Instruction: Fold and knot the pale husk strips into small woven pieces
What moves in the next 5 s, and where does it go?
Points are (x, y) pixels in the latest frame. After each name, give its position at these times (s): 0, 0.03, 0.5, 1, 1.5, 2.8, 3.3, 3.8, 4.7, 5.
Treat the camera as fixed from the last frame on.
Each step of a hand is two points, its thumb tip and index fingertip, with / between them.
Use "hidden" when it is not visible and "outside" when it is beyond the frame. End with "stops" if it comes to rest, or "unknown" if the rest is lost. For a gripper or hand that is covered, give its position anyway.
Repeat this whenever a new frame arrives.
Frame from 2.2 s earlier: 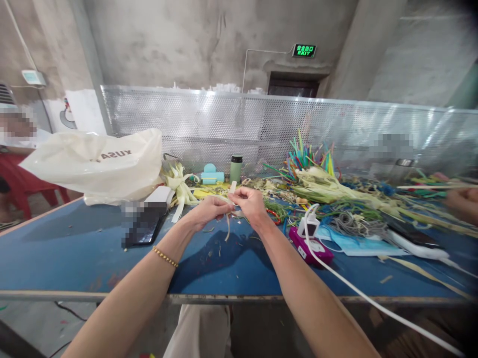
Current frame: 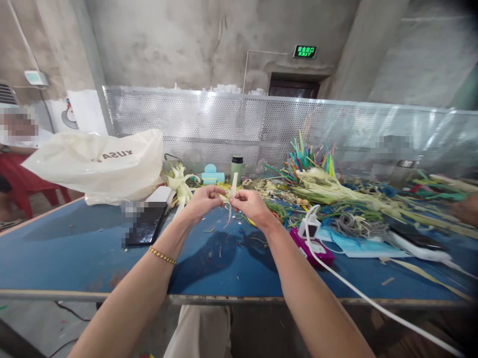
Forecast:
left hand: (223, 204)/(226, 195) (222, 204)/(225, 195) (232, 203)/(234, 201) (235, 201)/(233, 204) (232, 207)/(231, 209) (233, 195)/(227, 200) (229, 195)/(223, 199) (235, 199)/(230, 202) (234, 199)/(229, 205) (234, 201)/(227, 206)
right hand: (229, 200)/(230, 204) (229, 200)/(230, 204) (229, 199)/(231, 199) (228, 194)/(232, 198) (230, 197)/(232, 202) (230, 198)/(230, 204) (229, 199)/(231, 206) (232, 189)/(235, 197) (233, 192)/(235, 198) (244, 183)/(242, 195)

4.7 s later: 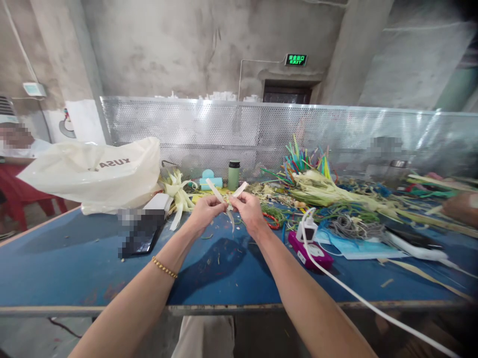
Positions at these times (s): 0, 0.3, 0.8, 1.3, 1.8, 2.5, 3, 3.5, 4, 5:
pale husk strip woven piece: (228, 204) (224, 205) (226, 203) (225, 205) (222, 209) (220, 199) (219, 200) (217, 200) (215, 201) (220, 202)
left hand: (230, 204)/(226, 210) (230, 207)/(224, 212) (234, 209)/(228, 216) (234, 213)/(227, 219) (228, 207)/(224, 211) (225, 201)/(223, 199) (223, 200)/(220, 198) (221, 199)/(217, 197) (221, 202)/(217, 199) (227, 203)/(221, 211)
right hand: (230, 197)/(232, 203) (240, 188)/(239, 200) (229, 203)/(228, 207) (229, 205)/(228, 208) (236, 194)/(235, 201) (221, 207)/(224, 216) (220, 208)/(226, 216) (220, 210)/(225, 217) (229, 196)/(227, 201) (226, 204)/(225, 207)

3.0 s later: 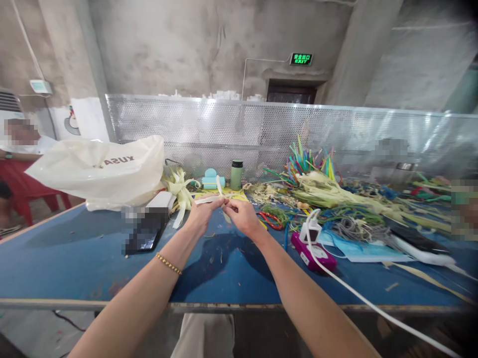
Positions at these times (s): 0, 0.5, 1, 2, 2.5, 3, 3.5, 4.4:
pale husk strip woven piece: (222, 199) (220, 199) (218, 200) (223, 201) (231, 205) (227, 206) (226, 206) (231, 206)
left hand: (227, 199)/(224, 197) (225, 198)/(221, 196) (224, 201)/(220, 198) (230, 203)/(225, 210) (234, 211)/(231, 212) (235, 211)/(230, 214) (236, 218)/(227, 219) (237, 212)/(230, 218)
right hand: (223, 207)/(229, 215) (223, 209)/(228, 216) (232, 196)/(230, 201) (229, 204)/(228, 206) (229, 197)/(231, 203) (227, 197)/(234, 211) (228, 202)/(231, 195) (231, 202)/(234, 210)

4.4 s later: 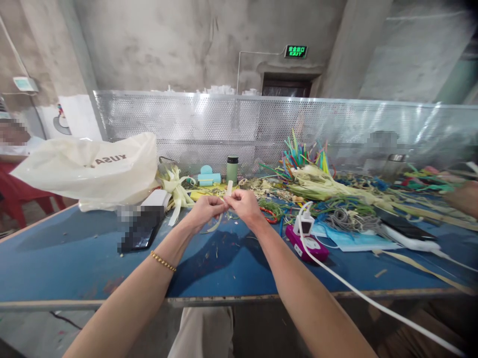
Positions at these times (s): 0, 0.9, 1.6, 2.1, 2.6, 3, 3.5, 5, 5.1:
pale husk strip woven piece: (226, 202) (222, 201) (220, 203) (217, 196) (220, 196) (221, 196) (220, 197) (216, 197) (216, 197)
left hand: (232, 207)/(226, 213) (226, 200)/(219, 210) (227, 204)/(220, 211) (219, 192)/(220, 193) (223, 195)/(226, 197) (221, 197)/(221, 195) (223, 196)/(221, 195) (218, 194)/(215, 194) (219, 195)/(217, 194)
right hand: (226, 198)/(229, 206) (228, 188)/(228, 203) (224, 200)/(228, 206) (239, 178)/(230, 189) (222, 196)/(224, 201) (223, 193)/(224, 200) (233, 189)/(231, 195) (218, 206)/(220, 213) (219, 201)/(223, 210)

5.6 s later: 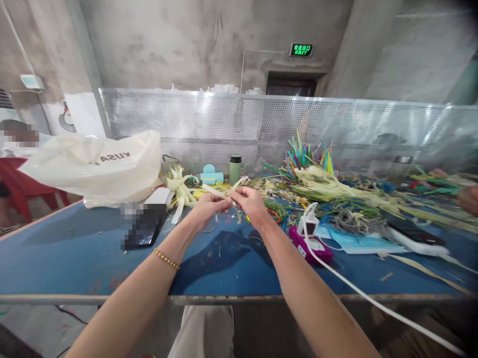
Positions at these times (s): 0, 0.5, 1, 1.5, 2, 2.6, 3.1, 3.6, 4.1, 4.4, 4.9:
pale husk strip woven piece: (228, 198) (227, 199) (226, 201) (229, 199) (229, 200) (225, 205) (219, 197) (220, 196) (218, 195) (217, 195) (225, 199)
left hand: (233, 203)/(231, 205) (233, 202)/(230, 205) (234, 210)/(221, 213) (235, 204)/(226, 210) (234, 207)/(226, 211) (231, 216)/(224, 220) (218, 194)/(222, 194) (227, 196)/(224, 194) (226, 196)/(224, 193) (223, 195)/(222, 194) (230, 201)/(227, 201)
right hand: (229, 192)/(232, 197) (230, 194)/(232, 201) (226, 199)/(225, 198) (230, 198)/(230, 203) (231, 197)/(232, 202) (225, 201)/(224, 205) (221, 200)/(223, 206) (222, 201)/(226, 208) (223, 202)/(225, 209) (222, 200)/(226, 208) (230, 196)/(229, 200)

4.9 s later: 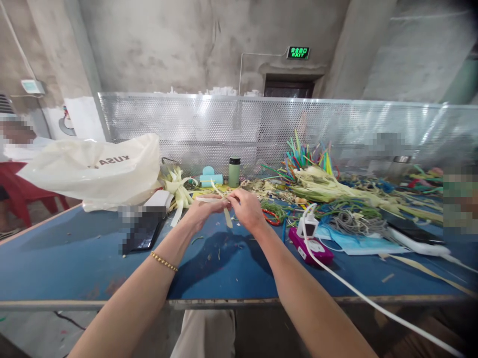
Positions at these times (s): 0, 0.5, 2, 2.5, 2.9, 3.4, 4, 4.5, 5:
pale husk strip woven piece: (223, 201) (218, 201) (221, 202) (218, 200) (217, 200) (215, 195) (217, 195) stops
left hand: (229, 204)/(226, 204) (228, 200)/(223, 205) (226, 199)/(222, 214) (225, 203)/(227, 204) (224, 195)/(226, 199) (219, 196)/(218, 197) (220, 198)/(220, 197) (226, 201)/(227, 201) (226, 196)/(229, 200)
right hand: (229, 198)/(228, 202) (228, 200)/(226, 204) (227, 197)/(222, 198) (227, 199)/(222, 201) (227, 201)/(216, 200) (226, 201)/(217, 199) (219, 200)/(215, 201) (224, 196)/(224, 200) (222, 197)/(225, 203)

